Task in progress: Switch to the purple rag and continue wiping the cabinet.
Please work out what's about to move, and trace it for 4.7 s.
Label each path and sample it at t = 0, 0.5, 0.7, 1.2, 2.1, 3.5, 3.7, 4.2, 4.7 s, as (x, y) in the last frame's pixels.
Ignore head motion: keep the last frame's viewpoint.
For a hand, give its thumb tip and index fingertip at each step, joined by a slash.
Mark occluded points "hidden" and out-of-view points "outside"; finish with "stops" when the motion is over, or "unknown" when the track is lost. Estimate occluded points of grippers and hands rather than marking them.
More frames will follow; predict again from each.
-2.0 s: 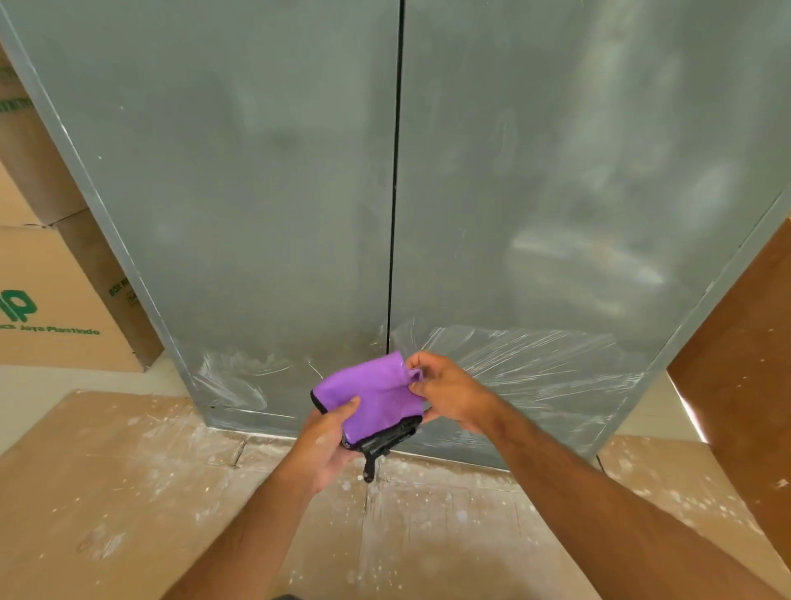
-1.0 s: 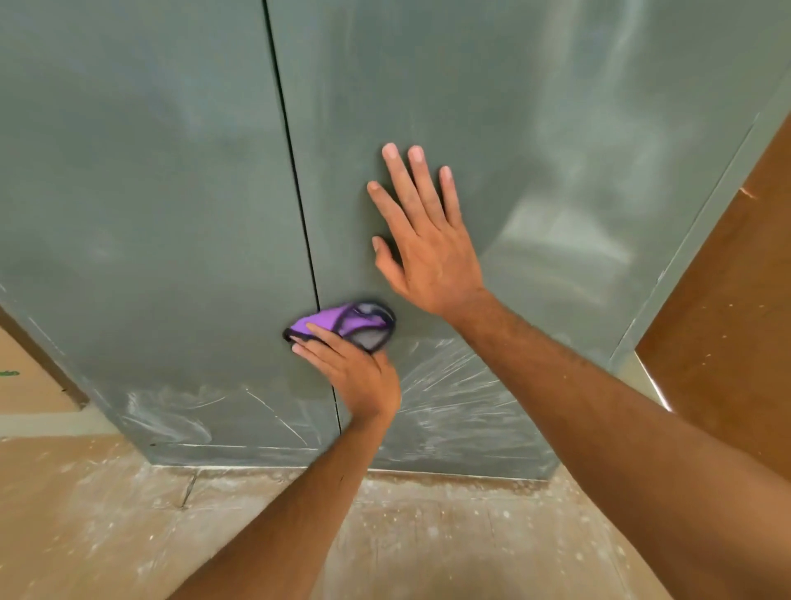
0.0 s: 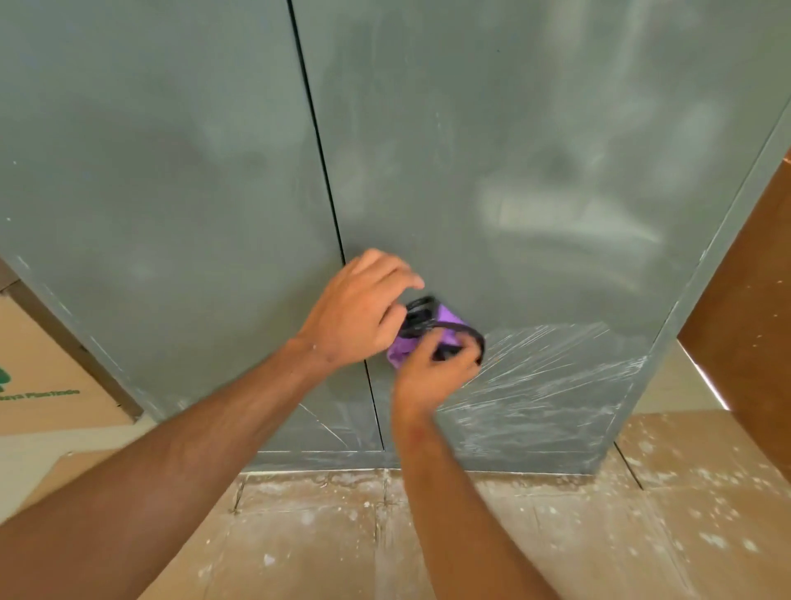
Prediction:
purple rag with black trim: (433, 332) (448, 336) (541, 306) (543, 341) (674, 277) (569, 385) (503, 386) (510, 376) (434, 403)
left hand: (389, 300)/(411, 282) (417, 285)/(440, 250) stops
right hand: (436, 332)/(449, 334) (455, 350)/(467, 338) (548, 316)/(560, 316) (547, 345)/(558, 337) (691, 279)/(693, 276) (572, 381)/(578, 393) (495, 389)/(511, 383) (504, 371)/(521, 372) (432, 401)/(443, 392)

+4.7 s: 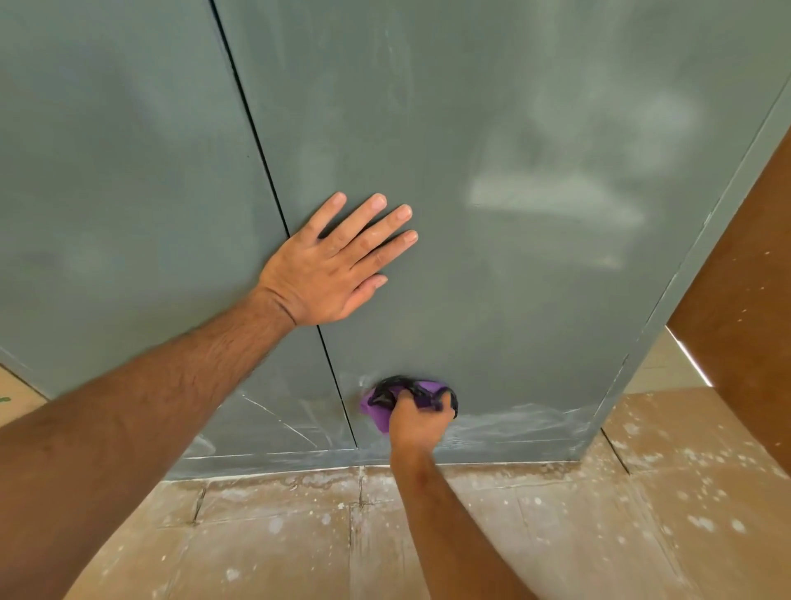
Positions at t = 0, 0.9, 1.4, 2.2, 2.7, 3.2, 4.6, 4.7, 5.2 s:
purple rag with black trim: (408, 398) (439, 391) (366, 367) (321, 394) (290, 370) (271, 393) (71, 388) (104, 424) (103, 430)
left hand: (381, 265)/(407, 221) (382, 270)/(409, 226) (350, 396)/(347, 391) (325, 385)/(307, 384) (309, 385)/(282, 371) (278, 415)/(266, 389) (110, 405)/(65, 383) (133, 413)/(93, 408) (136, 439)/(95, 424)
right hand: (406, 396)/(417, 386) (433, 390)/(448, 386) (384, 347)/(368, 358) (324, 291)/(319, 304) (279, 305)/(280, 321) (266, 290)/(282, 312) (247, 333)/(264, 352) (245, 339)/(260, 356) (239, 348)/(258, 368)

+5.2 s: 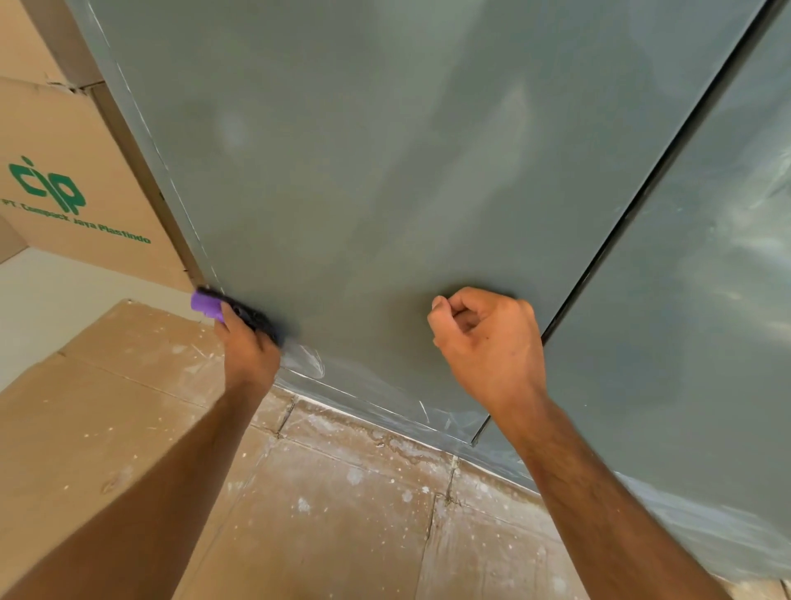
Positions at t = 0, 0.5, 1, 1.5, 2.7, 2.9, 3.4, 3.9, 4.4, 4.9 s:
purple rag with black trim: (232, 314) (241, 299) (264, 352) (255, 333) (287, 389) (300, 392) (383, 433) (333, 387) (357, 384) (450, 441)
left hand: (259, 336)/(226, 304) (271, 322)/(240, 285) (286, 347)/(265, 334) (260, 317)/(255, 313) (270, 351)/(294, 348) (291, 355)/(319, 362) (344, 385)/(386, 391) (313, 352)/(341, 340) (357, 362)/(392, 368) (441, 417)/(464, 417)
right hand: (439, 298)/(446, 330) (434, 299)/(447, 331) (433, 306)/(450, 336) (432, 306)/(448, 336) (428, 306)/(448, 336) (428, 303)/(445, 334) (426, 306)/(450, 335) (429, 310)/(451, 337) (440, 337)/(461, 371) (454, 431)/(429, 428)

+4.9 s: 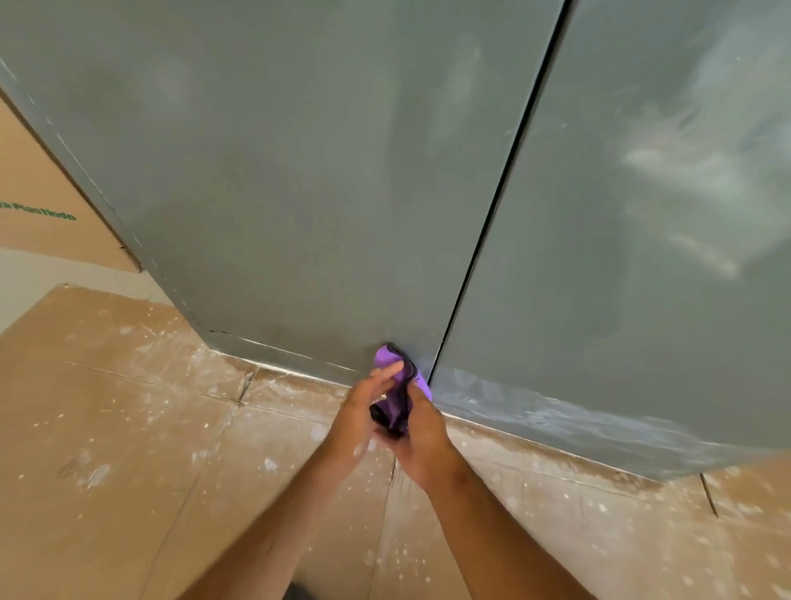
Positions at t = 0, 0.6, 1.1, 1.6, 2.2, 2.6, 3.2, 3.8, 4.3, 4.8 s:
purple rag with black trim: (399, 388) (426, 383) (532, 433) (472, 424) (476, 427) (481, 397) (567, 428) (581, 430) (707, 464) (661, 434)
left hand: (386, 366)/(411, 365) (455, 301)/(488, 265) (458, 304)/(490, 256) (458, 308)/(492, 260) (458, 309)/(491, 261) (457, 305)/(487, 256) (453, 304)/(483, 254) (518, 348)/(533, 299) (605, 353)/(674, 322) (598, 352)/(671, 325)
right hand: (405, 380)/(380, 379) (441, 385)/(436, 373) (534, 433)/(540, 430) (476, 427)/(478, 419) (474, 427)/(481, 426) (475, 391)/(478, 390) (554, 419)/(558, 420) (594, 421)/(590, 422) (701, 459)/(708, 469) (623, 445)/(646, 437)

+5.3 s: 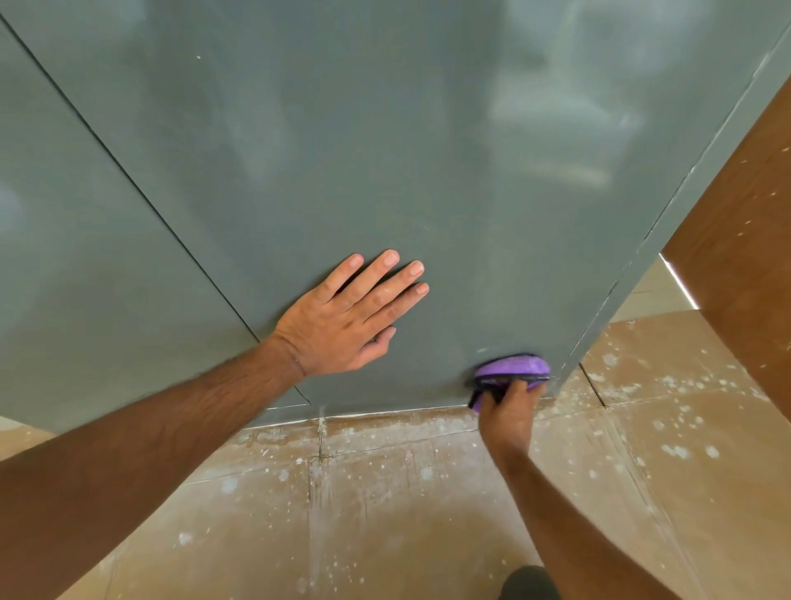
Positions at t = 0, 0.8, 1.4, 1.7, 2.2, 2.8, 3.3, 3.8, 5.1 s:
purple rag with black trim: (509, 376) (553, 393) (519, 373) (500, 342) (357, 415) (341, 448) (379, 464) (377, 456) (292, 579)
left hand: (390, 314)/(416, 272) (391, 317)/(421, 276) (390, 315)/(418, 272) (387, 314)/(414, 271) (318, 317)/(363, 302) (323, 438)/(311, 423) (235, 506)/(271, 468) (234, 437)/(252, 417) (301, 510)/(316, 500)
right hand: (493, 397)/(501, 390) (536, 397)/(557, 387) (504, 375)/(517, 364) (477, 377)/(483, 350) (355, 416)/(356, 409) (361, 425)/(334, 427) (459, 377)/(450, 381) (466, 334)/(448, 344) (355, 492)/(364, 492)

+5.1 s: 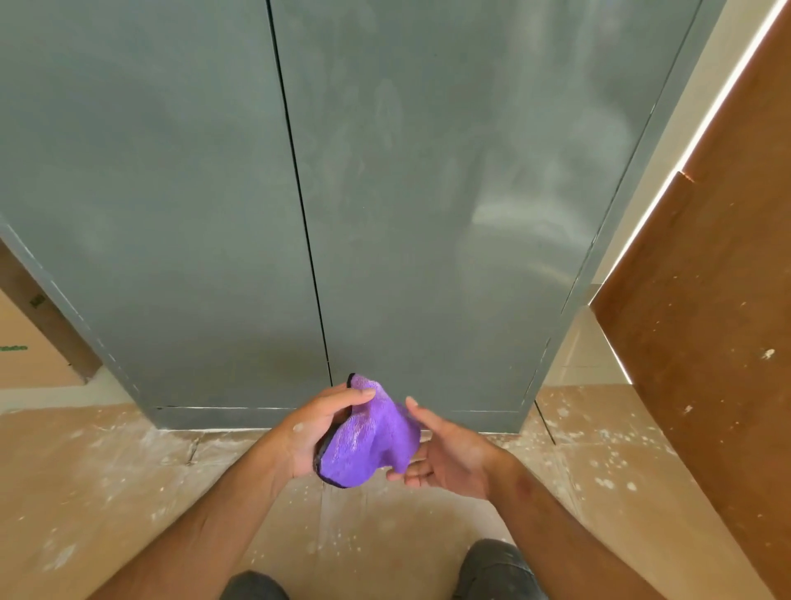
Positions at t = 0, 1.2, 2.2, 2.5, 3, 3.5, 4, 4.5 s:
purple rag with black trim: (367, 435) (501, 336) (235, 298) (179, 301) (116, 270) (186, 260) (261, 209) (347, 202)
left hand: (379, 398)/(379, 406) (422, 332)/(420, 322) (241, 335)/(239, 330) (193, 305)/(205, 298) (160, 276)/(134, 267) (223, 282)/(212, 252) (300, 231)/(293, 196) (368, 234)/(380, 197)
right hand: (398, 405)/(391, 430) (532, 315)/(520, 311) (256, 331)/(250, 328) (216, 319)/(194, 308) (237, 274)/(223, 273) (286, 230)/(269, 231) (392, 199)/(368, 185) (468, 193)/(446, 171)

